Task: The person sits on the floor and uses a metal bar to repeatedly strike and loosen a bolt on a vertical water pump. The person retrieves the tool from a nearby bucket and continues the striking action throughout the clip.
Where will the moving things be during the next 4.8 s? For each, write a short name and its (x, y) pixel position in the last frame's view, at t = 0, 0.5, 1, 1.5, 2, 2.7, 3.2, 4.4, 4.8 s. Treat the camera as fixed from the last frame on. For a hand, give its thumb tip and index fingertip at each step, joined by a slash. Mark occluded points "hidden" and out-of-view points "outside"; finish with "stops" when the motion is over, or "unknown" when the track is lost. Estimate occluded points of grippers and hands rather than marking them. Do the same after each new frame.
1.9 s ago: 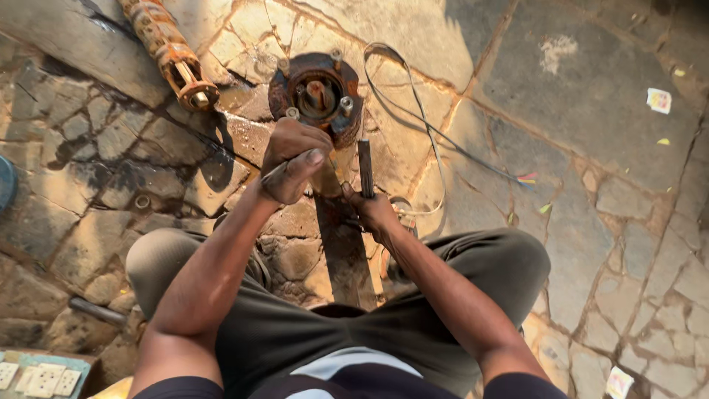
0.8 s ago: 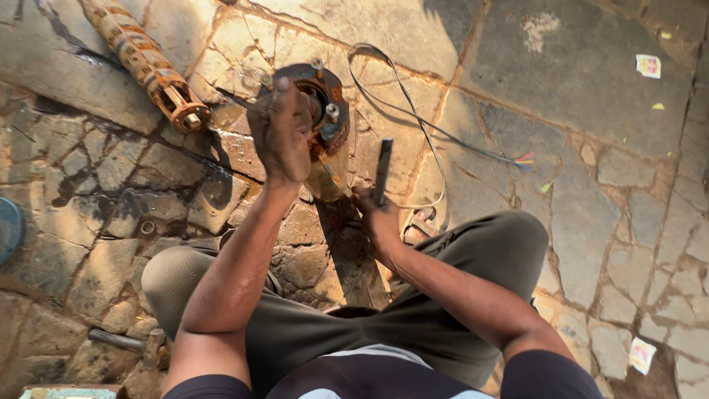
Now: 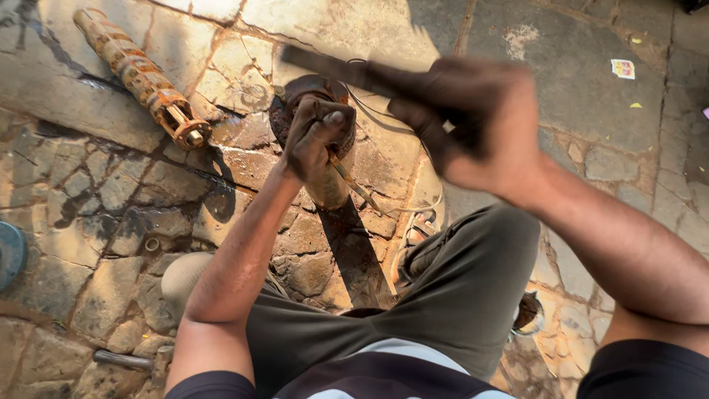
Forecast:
flat metal bar (chisel): (371, 78) (354, 72) (354, 29) (409, 64) (379, 165) (371, 169) (372, 167) (370, 175) (367, 171)
thin steel rod (screwdriver): (323, 116) (326, 106) (333, 95) (321, 104) (314, 123) (308, 163) (308, 164) (300, 122) (310, 144)
flat grey power cable: (436, 194) (436, 194) (436, 194) (436, 194) (431, 147) (433, 144) (435, 143) (415, 129) (410, 129)
left hand: (336, 118)/(343, 125) (346, 117)/(339, 137) (344, 107)/(349, 113) (332, 113)/(320, 138) (312, 130)/(314, 152) (315, 168)/(313, 177) (313, 174)/(310, 178) (295, 121)/(314, 138) (311, 149)/(323, 156)
right hand: (396, 105)/(370, 66) (396, 103)/(376, 74) (395, 64)/(377, 32) (431, 103)/(423, 83) (344, 192)/(367, 197) (334, 194)/(343, 205) (335, 193)/(359, 199) (375, 190)/(351, 193) (372, 193)/(361, 183)

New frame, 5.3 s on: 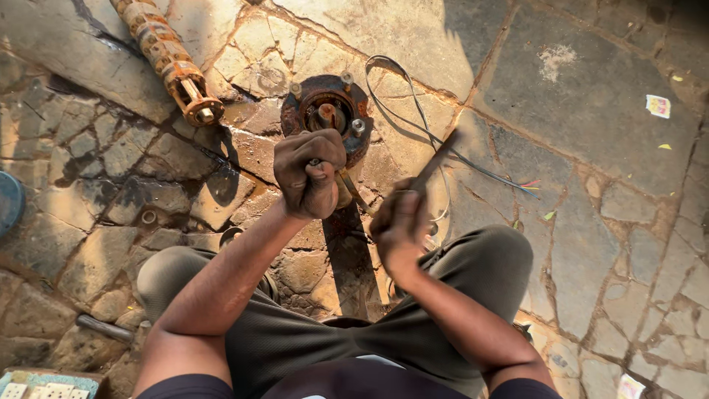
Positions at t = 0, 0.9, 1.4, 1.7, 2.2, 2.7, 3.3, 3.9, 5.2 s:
flat metal bar (chisel): (428, 173) (387, 168) (389, 163) (394, 158) (392, 147) (559, 259) (457, 269) (492, 280) (505, 331)
thin steel rod (screwdriver): (315, 163) (318, 167) (304, 156) (314, 152) (332, 176) (391, 226) (396, 212) (395, 214) (390, 210)
flat grey power cable: (431, 142) (447, 149) (451, 152) (453, 155) (452, 155) (429, 154) stops
left hand: (323, 166)/(330, 169) (326, 162)/(332, 171) (315, 155)/(330, 169) (322, 153)/(331, 169) (351, 163)/(350, 173) (427, 243)/(400, 231) (438, 218)/(408, 212) (433, 223)/(406, 218) (430, 215)/(401, 209)
right hand: (393, 195)/(380, 196) (348, 197)/(370, 189) (352, 197)/(373, 187) (355, 191)/(378, 179) (361, 188)/(379, 174) (512, 224)/(489, 226) (437, 258)/(443, 271) (441, 258)/(440, 263) (437, 258)/(437, 275)

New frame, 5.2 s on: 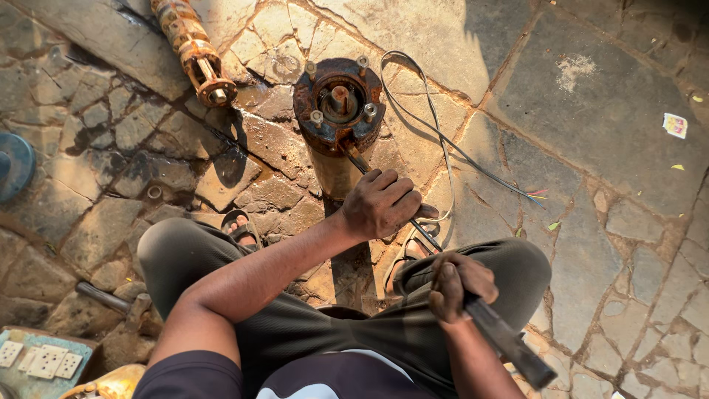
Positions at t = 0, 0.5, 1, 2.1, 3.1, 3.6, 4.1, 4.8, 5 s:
flat metal bar (chisel): (498, 332) (481, 293) (474, 303) (457, 256) (468, 316) (506, 338) (514, 320) (451, 249) (512, 346)
thin steel rod (screwdriver): (394, 203) (379, 203) (396, 214) (398, 198) (381, 212) (399, 204) (396, 207) (395, 195) (396, 199)
left hand: (434, 211)/(405, 202) (420, 218)/(394, 212) (431, 218)/(405, 213) (438, 207)/(414, 196) (420, 232)/(405, 217) (434, 204)/(410, 206) (437, 213)/(407, 205) (437, 196)/(410, 195) (433, 195)/(407, 195)
right hand: (437, 256)/(435, 272) (440, 250)/(443, 264) (435, 255)/(442, 274) (438, 261)/(452, 278) (438, 250)/(442, 273) (450, 267)/(446, 291) (457, 263)/(452, 284) (445, 257)/(453, 262) (448, 258)/(447, 276)

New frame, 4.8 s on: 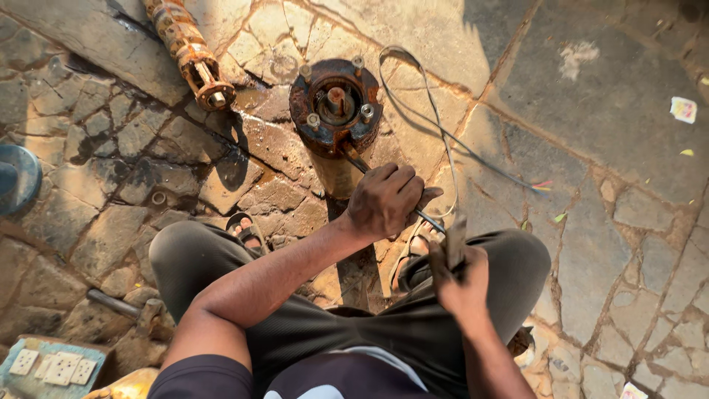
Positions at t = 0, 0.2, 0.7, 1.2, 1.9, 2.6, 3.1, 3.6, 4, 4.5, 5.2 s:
flat metal bar (chisel): (455, 246) (519, 343) (484, 331) (436, 343) (421, 196) (378, 190) (328, 196) (353, 216) (375, 233) (364, 248) (343, 279)
thin steel rod (screwdriver): (397, 194) (398, 198) (384, 205) (360, 227) (347, 235) (353, 217) (319, 165) (301, 189) (321, 208) (326, 214) (335, 208)
flat grey power cable: (446, 144) (446, 144) (446, 144) (446, 144) (448, 155) (407, 141) (412, 158) (408, 161) (401, 158) (395, 156) (395, 156)
left hand: (440, 194)/(412, 194) (435, 192)/(409, 194) (420, 207)/(396, 206) (395, 241)/(375, 236) (381, 249)/(361, 241) (382, 233)/(371, 220) (343, 148)/(329, 169) (321, 173)/(325, 187) (338, 213)/(334, 217) (354, 211)/(345, 212) (364, 203)/(359, 203)
right hand: (450, 254)/(457, 259) (453, 256)/(452, 274) (434, 258)/(434, 263) (416, 275)/(425, 294) (397, 194)/(393, 183) (345, 218)/(341, 228) (304, 211)/(306, 225) (279, 220)/(280, 217) (350, 239)/(345, 260) (350, 312)/(360, 309) (350, 296)/(360, 300)

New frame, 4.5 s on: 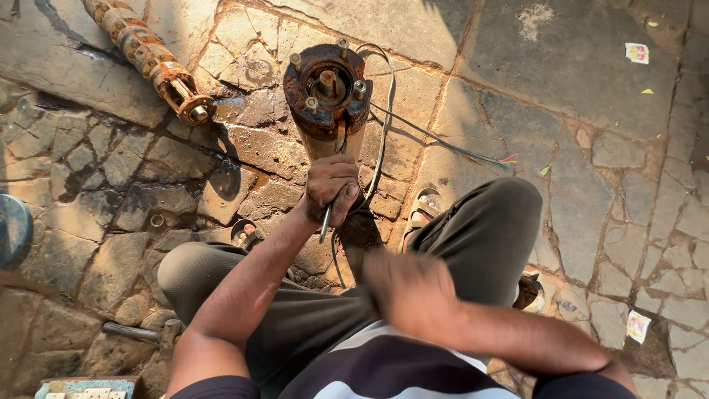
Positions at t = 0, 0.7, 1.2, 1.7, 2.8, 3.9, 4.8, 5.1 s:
flat metal bar (chisel): (370, 225) (358, 253) (417, 326) (451, 222) (386, 184) (402, 145) (407, 123) (393, 80)
thin steel rod (screwdriver): (331, 194) (338, 189) (371, 193) (310, 172) (316, 101) (323, 114) (297, 179) (302, 187)
flat grey power cable: (385, 131) (385, 131) (385, 131) (385, 131) (380, 125) (408, 94) (402, 105) (410, 72)
left hand: (358, 185)/(348, 190) (364, 179)/(359, 182) (398, 195)/(389, 196) (331, 149)/(331, 168) (321, 82)/(332, 97) (332, 90)/(316, 134) (308, 149)/(310, 175) (311, 158)/(314, 180)
right hand: (371, 279)/(380, 274) (367, 268)/(377, 269) (410, 261)/(429, 284) (427, 208)/(426, 225) (365, 192)/(358, 206) (375, 163)/(372, 165) (374, 150)/(369, 153) (363, 132)/(363, 117)

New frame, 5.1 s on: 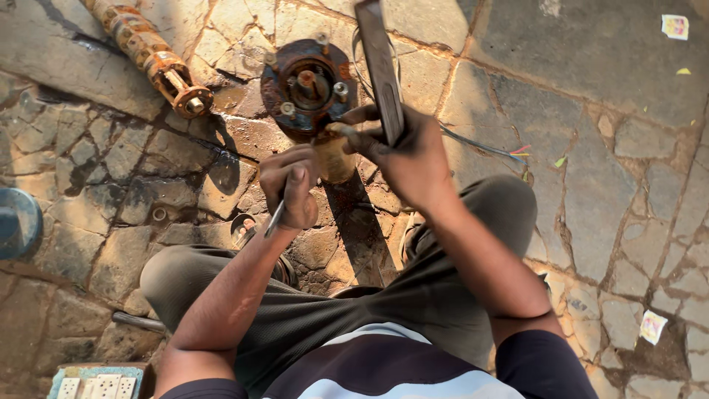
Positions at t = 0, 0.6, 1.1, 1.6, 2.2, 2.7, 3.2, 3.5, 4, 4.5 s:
flat metal bar (chisel): (382, 78) (294, 43) (277, 66) (291, 52) (318, 56) (376, 85) (373, 145) (408, 139) (410, 159) (415, 156)
thin steel rod (screwdriver): (287, 194) (315, 203) (327, 204) (320, 205) (361, 209) (368, 218) (359, 225) (358, 196) (353, 189) (351, 181)
flat grey power cable: (397, 72) (387, 156) (378, 172) (405, 157) (394, 152) (391, 159) (399, 127) (395, 118) (393, 121) (394, 111)
left hand: (294, 166)/(302, 185) (333, 190)/(326, 202) (346, 200)/(346, 206) (337, 186)/(336, 202) (385, 213)/(379, 213) (388, 225)/(381, 219) (383, 238)/(378, 227) (383, 200)/(373, 194) (377, 195)/(373, 190) (378, 183)/(368, 182)
right hand: (350, 136)/(351, 118) (331, 112)/(323, 101) (333, 122)/(322, 116) (336, 117)/(331, 109) (344, 122)/(352, 113) (386, 142)/(392, 132) (357, 174)/(364, 169) (385, 169)/(391, 163) (398, 174)/(396, 188) (398, 170)/(400, 183)

